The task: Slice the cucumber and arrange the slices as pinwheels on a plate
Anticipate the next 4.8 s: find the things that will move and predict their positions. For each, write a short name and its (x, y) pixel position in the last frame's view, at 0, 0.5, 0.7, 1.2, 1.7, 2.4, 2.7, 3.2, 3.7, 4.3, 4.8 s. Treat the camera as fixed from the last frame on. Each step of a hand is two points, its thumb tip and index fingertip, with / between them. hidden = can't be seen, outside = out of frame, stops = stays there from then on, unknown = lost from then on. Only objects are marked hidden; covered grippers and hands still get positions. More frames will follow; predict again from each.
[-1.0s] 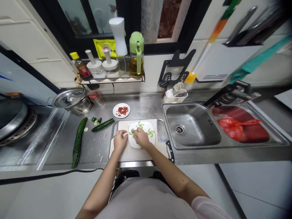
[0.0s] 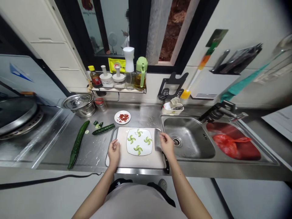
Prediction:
small red chili piece: hidden hidden hidden (123, 114) (127, 116) (135, 124) (138, 128) (140, 130) stops
left hand: (119, 143)/(117, 140) (120, 142)/(118, 140) (121, 141)/(120, 140) (118, 140)/(116, 140) (121, 133)/(120, 133) (133, 126)/(133, 127) (137, 128)/(137, 129) (135, 129)/(136, 129) (137, 131)/(137, 131) stops
right hand: (160, 135)/(159, 134) (134, 116)/(133, 117) (129, 113)/(128, 113) (124, 113)/(123, 114) (126, 116)/(125, 117) (136, 125)/(135, 125) (139, 128)/(139, 129) (141, 130)/(141, 131) stops

